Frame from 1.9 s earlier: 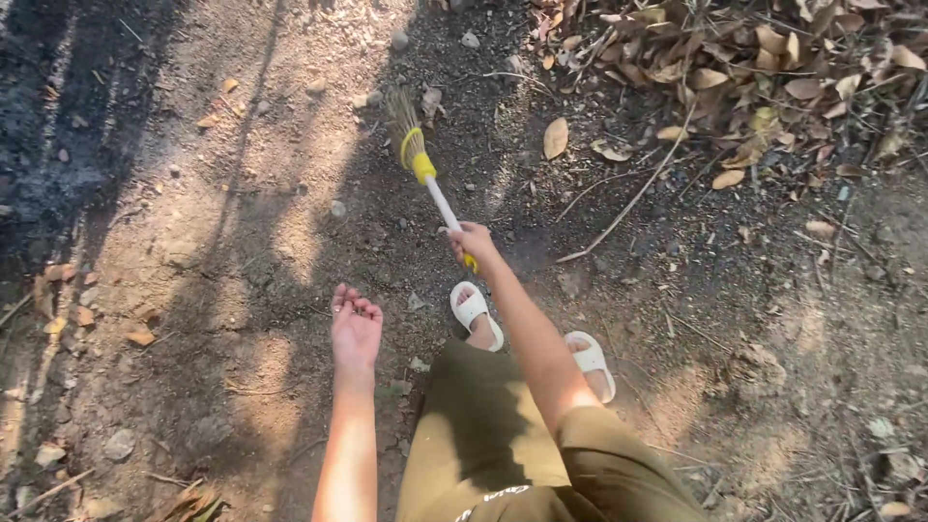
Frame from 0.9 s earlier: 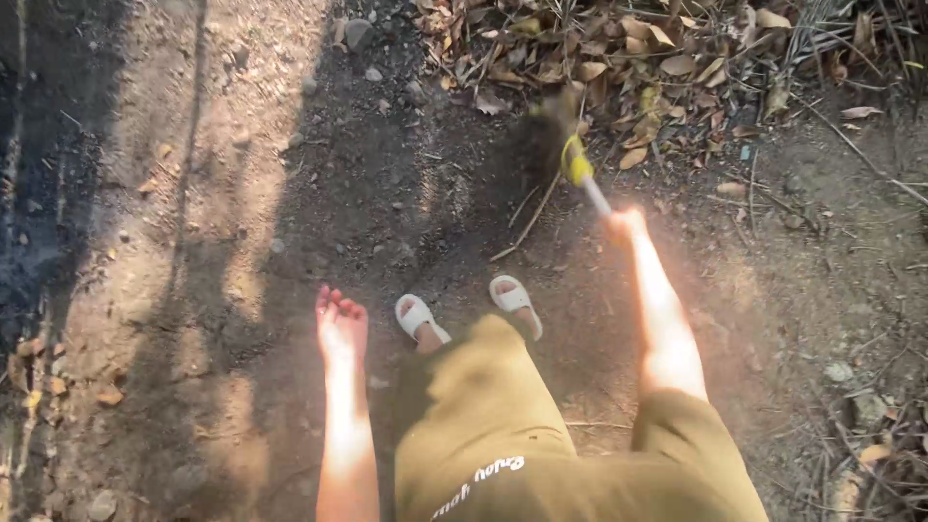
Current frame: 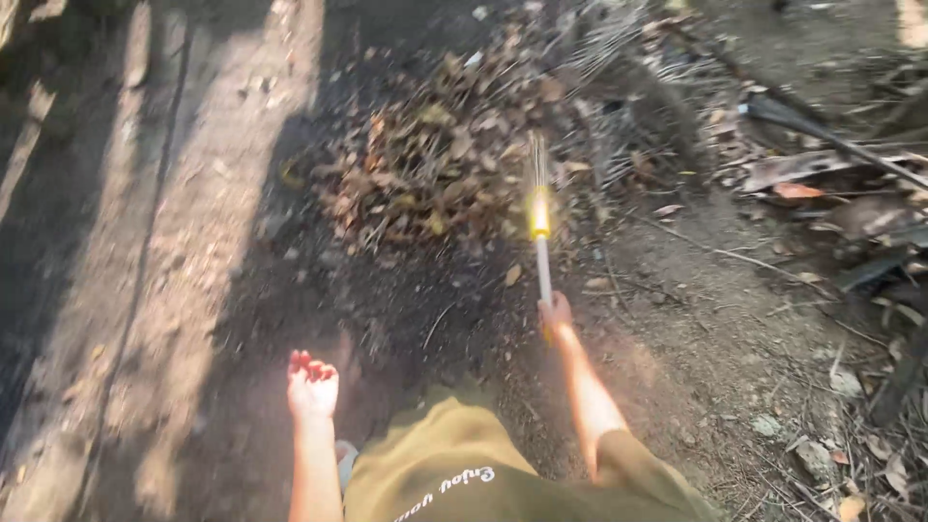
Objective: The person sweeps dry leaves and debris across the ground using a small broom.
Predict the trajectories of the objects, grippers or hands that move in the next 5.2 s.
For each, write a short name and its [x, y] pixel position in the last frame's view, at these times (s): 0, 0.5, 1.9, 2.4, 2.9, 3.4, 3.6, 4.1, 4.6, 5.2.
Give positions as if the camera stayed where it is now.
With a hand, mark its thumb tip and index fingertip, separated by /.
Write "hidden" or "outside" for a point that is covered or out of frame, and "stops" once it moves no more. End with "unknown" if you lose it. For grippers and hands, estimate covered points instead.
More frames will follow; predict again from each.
small broom with yellow collar and white handle: [541, 226] [549, 281] outside outside outside outside outside outside outside outside
left hand: [296, 355]/[290, 347] [402, 271]/[401, 260] [773, 464]/[790, 473] [831, 520]/outside outside outside outside outside outside outside
right hand: [538, 299]/[544, 294] [544, 354]/[547, 348] outside outside outside outside outside outside outside outside

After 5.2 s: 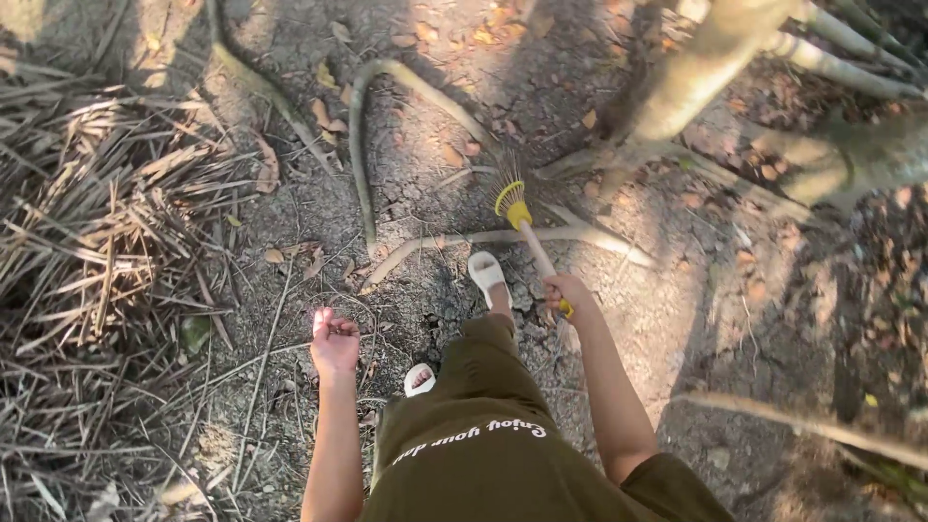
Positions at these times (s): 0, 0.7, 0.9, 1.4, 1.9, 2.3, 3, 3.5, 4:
small broom with yellow collar and white handle: [519, 216] [449, 11] [519, 29] [525, 23] [490, 31] [453, 82] [437, 69] [372, 103] [352, 158]
left hand: [320, 318]/[316, 306] [401, 159]/[394, 158] [415, 104]/[406, 104] [421, 107]/[415, 106] [396, 112]/[389, 109] [384, 132]/[373, 132] [379, 135]/[366, 137] [361, 226]/[346, 236] [364, 323]/[349, 332]
right hand: [545, 277]/[549, 275] [490, 81]/[486, 82] [530, 89]/[528, 87] [541, 77]/[541, 76] [515, 78]/[513, 82] [504, 74]/[500, 83] [472, 81]/[475, 85] [454, 135]/[446, 131] [396, 147]/[400, 153]

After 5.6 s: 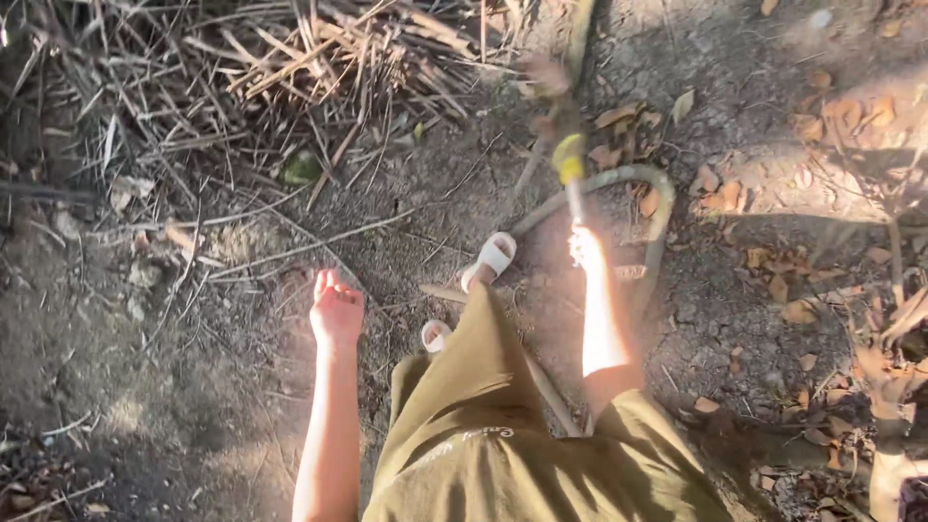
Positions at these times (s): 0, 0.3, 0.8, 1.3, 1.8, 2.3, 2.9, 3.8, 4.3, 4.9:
small broom with yellow collar and white handle: [571, 170] [602, 121] [714, 82] [652, 150] [628, 86] outside outside outside outside [742, 23]
left hand: [334, 285]/[325, 272] [419, 224]/[413, 211] [454, 165]/[448, 153] [456, 100]/[449, 87] [498, 5]/outside outside outside outside outside outside
right hand: [570, 223]/[570, 225] [584, 211]/[596, 199] [639, 189]/[657, 175] [654, 197]/[650, 197] [655, 140]/[644, 144] [674, 36]/[681, 35] outside [750, 42]/[739, 60] [642, 32]/[647, 42] [659, 45]/[663, 63]

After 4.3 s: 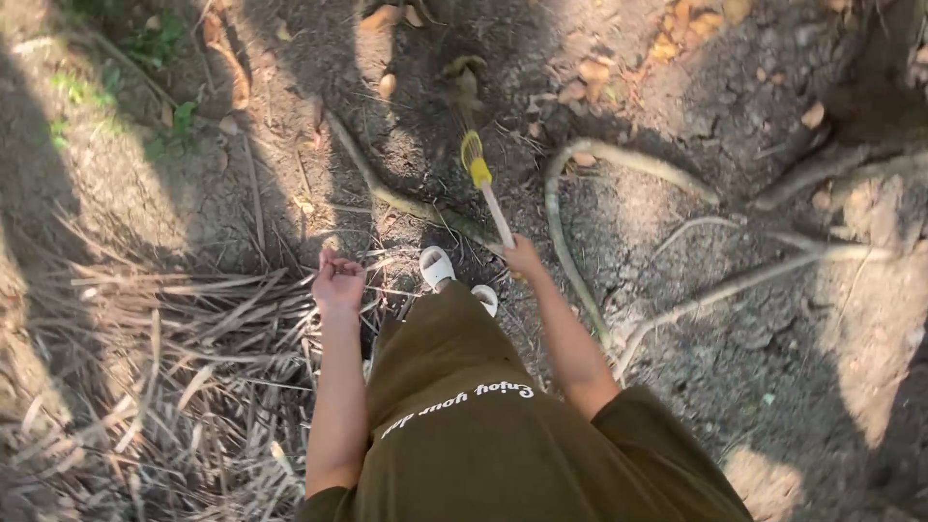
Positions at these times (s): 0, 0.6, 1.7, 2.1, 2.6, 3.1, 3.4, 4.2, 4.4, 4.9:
small broom with yellow collar and white handle: [478, 173] [517, 167] [612, 223] [622, 206] [750, 123] [594, 27] [727, 65] [818, 21] outside outside
left hand: [325, 262]/[320, 249] [358, 222]/[359, 205] [420, 190]/[426, 175] [436, 172]/[440, 156] [524, 125]/[530, 107] [479, 110]/[481, 91] [516, 35]/[521, 18] outside outside outside
right hand: [502, 253]/[506, 242] [525, 250]/[533, 237] [594, 304]/[606, 297] [600, 253]/[601, 255] [700, 176]/[702, 173] [636, 114]/[629, 105] [740, 134]/[737, 132] [865, 102]/[841, 118] [915, 125]/[923, 126] outside

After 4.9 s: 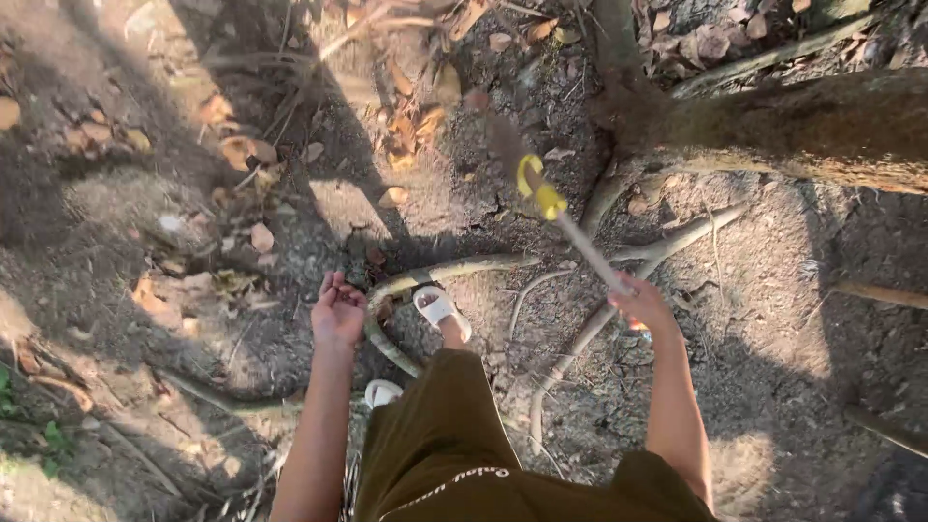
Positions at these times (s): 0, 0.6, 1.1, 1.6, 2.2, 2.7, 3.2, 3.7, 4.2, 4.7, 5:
small broom with yellow collar and white handle: [550, 203] [493, 184] [503, 97] [418, 211] [328, 276] [535, 235] [383, 294] [370, 347] [358, 337] [251, 381] [326, 331]
left hand: [330, 287]/[329, 273] [325, 283]/[323, 270] [313, 283]/[310, 270] [298, 330]/[293, 318] [262, 356]/[254, 347] [274, 379]/[269, 367] [270, 381]/[263, 370] [180, 508]/[180, 511] outside outside [183, 490]/[178, 480]
right hand: [603, 292]/[610, 268] [572, 259]/[574, 233] [524, 172]/[529, 162] [498, 285]/[492, 258] [427, 330]/[423, 309] [516, 296]/[524, 286] [450, 361]/[452, 327] [380, 397]/[380, 377] [393, 401]/[396, 373] [327, 413]/[320, 389] [382, 382]/[382, 352]

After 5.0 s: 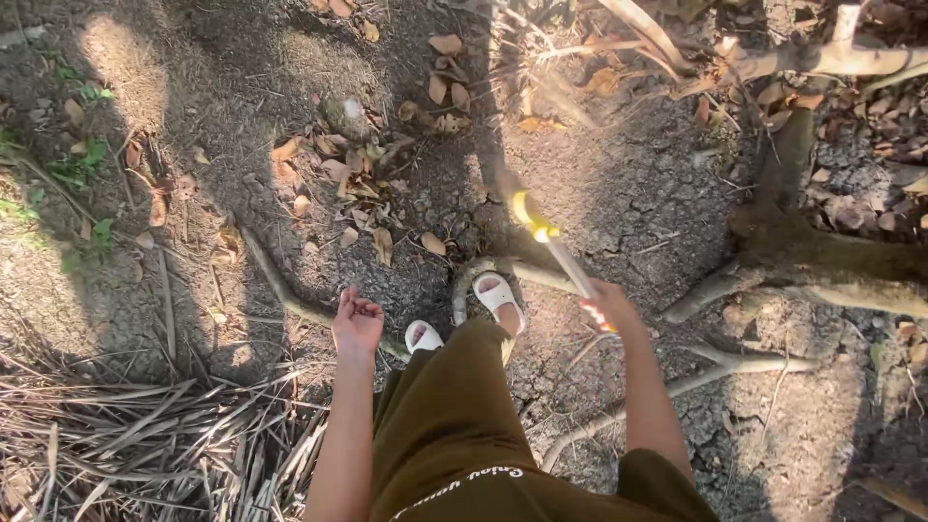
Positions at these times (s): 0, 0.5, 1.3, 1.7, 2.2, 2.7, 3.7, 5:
small broom with yellow collar and white handle: [542, 231] [522, 169] [381, 189] [458, 262] [411, 282] [279, 271] [272, 194] [374, 65]
left hand: [344, 297]/[345, 285] [404, 258]/[401, 244] [324, 301]/[318, 289] [236, 339]/[238, 327] [206, 362]/[203, 351] [182, 385]/[173, 377] [128, 314]/[121, 304] [63, 112]/[63, 98]
right hand: [574, 297]/[577, 275] [578, 228]/[575, 211] [450, 259]/[451, 235] [444, 308]/[447, 307] [390, 345]/[399, 332] [324, 347]/[332, 326] [285, 249]/[289, 239] [364, 108]/[372, 108]

